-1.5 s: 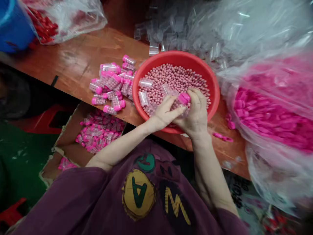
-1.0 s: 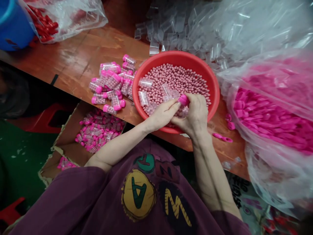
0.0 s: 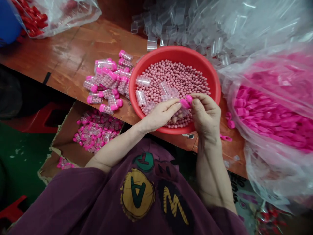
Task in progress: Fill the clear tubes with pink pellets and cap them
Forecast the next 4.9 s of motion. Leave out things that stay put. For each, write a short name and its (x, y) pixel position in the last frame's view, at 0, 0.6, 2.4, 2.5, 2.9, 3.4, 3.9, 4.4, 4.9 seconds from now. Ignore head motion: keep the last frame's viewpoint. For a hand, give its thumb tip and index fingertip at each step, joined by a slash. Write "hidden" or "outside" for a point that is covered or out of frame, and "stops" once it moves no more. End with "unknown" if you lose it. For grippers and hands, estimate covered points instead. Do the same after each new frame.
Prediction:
clear plastic tube: (179, 110) (177, 108) (112, 67) hidden hidden hidden hidden hidden hidden
pink flip cap: (186, 102) (181, 101) (117, 58) (109, 63) hidden hidden hidden hidden hidden
clear plastic tube: hidden hidden (176, 97) (175, 92) (177, 86) (187, 86) (192, 94) (204, 96) (190, 86)
pink flip cap: (230, 120) (230, 120) (230, 120) (230, 120) (230, 120) (230, 120) (230, 121) (229, 113) (228, 113)
left hand: (188, 101)/(189, 107) (179, 99)/(181, 106) (118, 63)/(126, 62) unknown
right hand: (191, 99)/(189, 96) (166, 115)/(177, 94) (179, 93)/(174, 85) (176, 93)/(168, 87) (177, 91)/(174, 85) (188, 96)/(185, 84) (230, 125)/(229, 121) (225, 118)/(227, 115) (222, 119)/(223, 116)

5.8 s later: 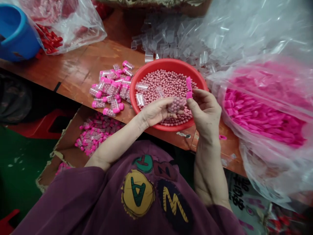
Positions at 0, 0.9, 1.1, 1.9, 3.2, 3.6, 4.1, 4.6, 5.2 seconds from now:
clear plastic tube: (177, 104) (172, 105) (172, 105) (177, 105) (173, 105) (172, 107) (177, 91) (174, 84) (163, 93)
pink flip cap: (189, 89) (184, 98) (182, 100) (183, 94) (177, 95) (175, 95) (199, 91) (181, 105) (179, 100)
left hand: (176, 98)/(181, 101) (173, 98)/(178, 101) (173, 98)/(177, 102) (175, 103)/(178, 105) (172, 109)/(181, 98) (175, 102)/(176, 101) (181, 92)/(181, 90) (173, 82)/(176, 77) (163, 94)/(165, 86)
right hand: (187, 97)/(191, 89) (183, 108)/(184, 99) (176, 110)/(181, 99) (187, 101)/(184, 99) (179, 100)/(180, 99) (178, 100)/(178, 99) (204, 95)/(203, 93) (178, 94)/(177, 94) (174, 84)/(169, 84)

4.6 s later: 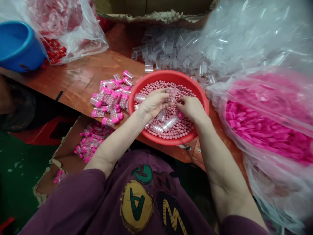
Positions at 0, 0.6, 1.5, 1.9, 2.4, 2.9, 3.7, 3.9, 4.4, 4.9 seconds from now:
clear plastic tube: (171, 97) (160, 105) (164, 107) (164, 106) (168, 111) (169, 112) (163, 116) (163, 121) (165, 117) (170, 115)
pink flip cap: (180, 115) (176, 113) (184, 109) (179, 101) (181, 103) (172, 102) (163, 105) (170, 114) (168, 110) (171, 110)
left hand: (170, 95)/(173, 90) (160, 107)/(162, 97) (164, 106)/(166, 100) (165, 110)/(167, 100) (167, 115)/(171, 104) (169, 111)/(172, 107) (170, 109)/(169, 107) (176, 122)/(173, 116) (171, 108)/(166, 111) (177, 118)/(174, 111)
right hand: (177, 104)/(176, 104) (171, 97)/(166, 97) (189, 94)/(187, 105) (179, 108)/(180, 102) (179, 109)/(181, 102) (175, 108)/(175, 103) (170, 115)/(165, 109) (172, 101)/(165, 99) (155, 122)/(166, 104) (158, 118)/(166, 109)

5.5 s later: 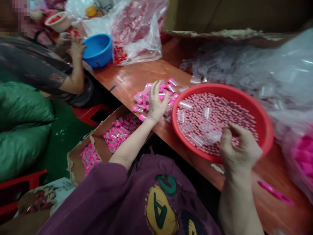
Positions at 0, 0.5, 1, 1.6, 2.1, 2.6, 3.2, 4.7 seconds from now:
clear plastic tube: hidden (196, 107) (208, 101) (223, 115) (233, 131) (219, 129) (215, 133) (216, 133)
pink flip cap: (275, 193) (275, 193) (275, 193) (275, 193) (293, 196) (301, 184) (258, 133) (226, 124)
left hand: (164, 91)/(162, 80) (191, 109)/(199, 109) (204, 100)/(211, 101) (223, 122)/(225, 118) (236, 128)/(241, 125) (221, 129)/(225, 130) (216, 128)/(218, 128) (222, 132)/(223, 131)
right hand: (224, 129)/(224, 122) (236, 143)/(230, 136) (193, 122)/(191, 117) outside/(301, 191) (279, 194)/(283, 200) (283, 182)/(293, 188) (245, 136)/(242, 128) (224, 130)/(224, 127)

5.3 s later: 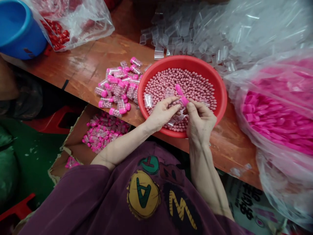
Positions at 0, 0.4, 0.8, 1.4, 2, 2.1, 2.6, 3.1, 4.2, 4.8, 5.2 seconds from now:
clear plastic tube: (180, 108) (179, 107) (176, 108) (181, 109) (180, 112) (180, 111) (180, 115) hidden hidden hidden hidden
pink flip cap: (182, 96) (181, 95) (178, 96) (185, 102) (182, 105) (182, 101) (183, 106) hidden hidden hidden hidden
clear plastic tube: hidden hidden hidden hidden hidden hidden hidden hidden (177, 90) (179, 87) (192, 90)
left hand: (183, 104)/(184, 100) (182, 103)/(182, 98) (180, 102)/(180, 97) (184, 102)/(183, 101) (185, 110)/(183, 101) (185, 105)/(189, 103) (186, 104)/(188, 108) unknown
right hand: (188, 101)/(185, 101) (187, 100)/(184, 101) (184, 106)/(177, 102) (179, 111)/(185, 97) (175, 113)/(183, 100) (173, 114)/(183, 98) (171, 112)/(179, 101) (243, 119)/(245, 112) (223, 127)/(219, 121) (226, 136)/(220, 132) (220, 104)/(214, 99)

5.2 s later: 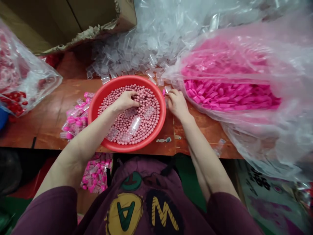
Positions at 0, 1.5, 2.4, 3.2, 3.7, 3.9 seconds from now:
clear plastic tube: (136, 99) (124, 120) (130, 124) (126, 123) (125, 127) (127, 125)
pink flip cap: (164, 93) (179, 113) (131, 116) (126, 116) (128, 119) (127, 118)
left hand: (138, 105)/(137, 101) (127, 120)/(128, 119) (129, 120)/(132, 117) (128, 117)/(130, 117) (126, 116)/(127, 116) (127, 117)/(128, 115)
right hand: (169, 98)/(164, 95) (179, 113)/(180, 109) (131, 117)/(133, 114) (126, 117)/(125, 118) (130, 123)/(127, 111) (129, 122)/(128, 114)

